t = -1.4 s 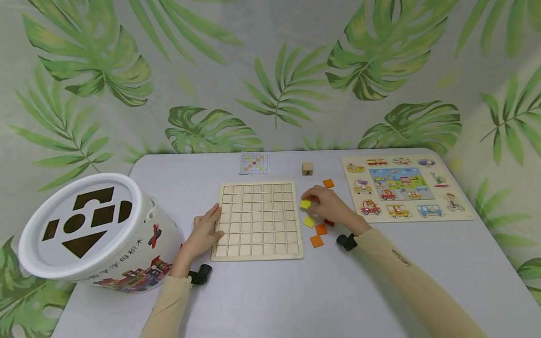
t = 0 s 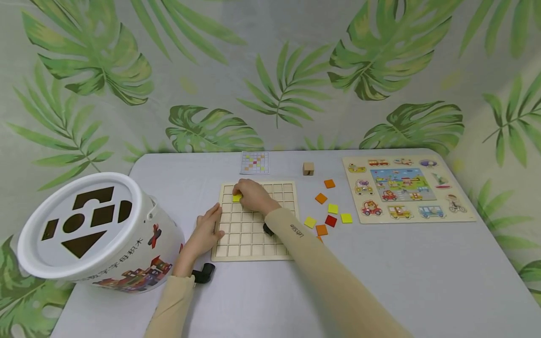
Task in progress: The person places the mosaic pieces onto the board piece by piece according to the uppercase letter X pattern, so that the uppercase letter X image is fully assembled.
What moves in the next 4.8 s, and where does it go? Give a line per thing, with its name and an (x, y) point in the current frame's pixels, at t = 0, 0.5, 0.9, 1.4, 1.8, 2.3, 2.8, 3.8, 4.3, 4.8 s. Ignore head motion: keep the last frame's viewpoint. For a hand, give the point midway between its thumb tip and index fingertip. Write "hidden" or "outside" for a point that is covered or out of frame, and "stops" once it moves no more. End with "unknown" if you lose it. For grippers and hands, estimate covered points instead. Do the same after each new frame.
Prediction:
orange square mosaic tile: (321, 198) (321, 198) (322, 198) (322, 197) (315, 196) (282, 197) stops
yellow square mosaic tile: (309, 223) (309, 223) (309, 223) (309, 223) (309, 223) (309, 223) (309, 223) (310, 221) (303, 215) (269, 206)
right hand: (243, 195) (264, 190) (312, 193) (323, 199) (316, 197) (286, 196) (284, 195) (311, 223) (305, 214) (272, 205)

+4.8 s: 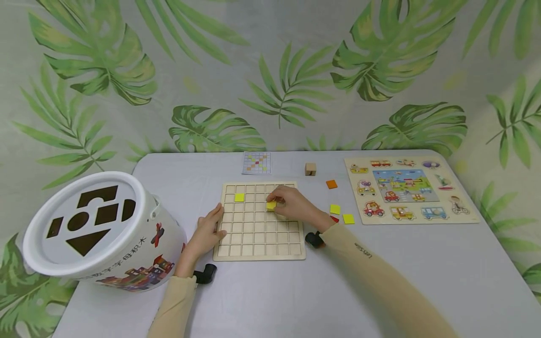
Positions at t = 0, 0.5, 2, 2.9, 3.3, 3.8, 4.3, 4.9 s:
yellow square mosaic tile: (271, 206) (251, 207) stops
orange square mosaic tile: (331, 184) (331, 184) (332, 185) (290, 197) (271, 206) stops
right hand: (274, 205) (256, 205) (336, 187) (296, 197) (276, 205) (283, 201) (329, 213) (335, 221)

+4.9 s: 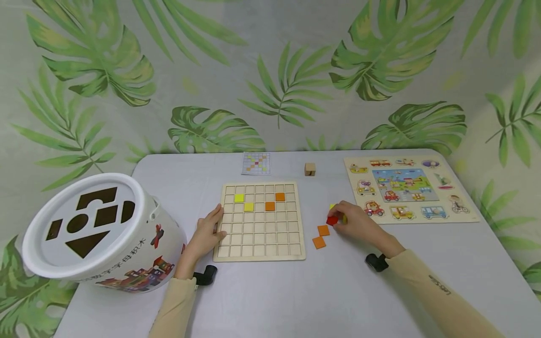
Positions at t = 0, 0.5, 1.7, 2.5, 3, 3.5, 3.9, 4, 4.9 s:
red square mosaic tile: (332, 220) (303, 215) (259, 216) stops
yellow square mosaic tile: (332, 207) (332, 207) (332, 207) (334, 208) (335, 209) (305, 212) (267, 221) (261, 223) (301, 220)
right hand: (334, 221) (306, 216) (264, 216) (334, 209) (337, 210) (308, 213) (272, 222) (266, 223) (303, 221)

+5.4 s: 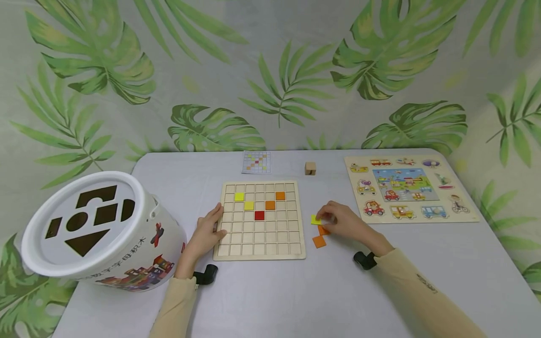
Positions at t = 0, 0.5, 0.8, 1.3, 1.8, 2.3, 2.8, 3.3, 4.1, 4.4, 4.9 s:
yellow square mosaic tile: (315, 220) (315, 220) (315, 220) (315, 220) (315, 220) (316, 220) (316, 220) (291, 220) (270, 226) stops
orange square mosaic tile: (322, 230) (322, 228) (299, 223) (255, 228) (248, 226) stops
right hand: (323, 223) (323, 228) (300, 223) (258, 228) (252, 226) (293, 216) (320, 220) (295, 221) (277, 225) (295, 224) (325, 242)

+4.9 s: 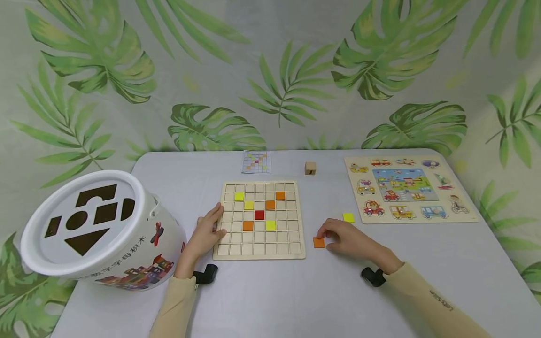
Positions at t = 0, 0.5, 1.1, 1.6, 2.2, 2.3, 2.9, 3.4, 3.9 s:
orange square mosaic tile: (319, 242) (317, 241) (267, 237) (239, 238) stops
yellow square mosaic tile: (348, 217) (348, 217) (348, 217) (348, 217) (348, 217) (348, 217) (348, 217) (337, 218) (291, 233)
right hand: (325, 242) (321, 242) (271, 237) (245, 236) (254, 231) (268, 227) (346, 218) (338, 219) (293, 234)

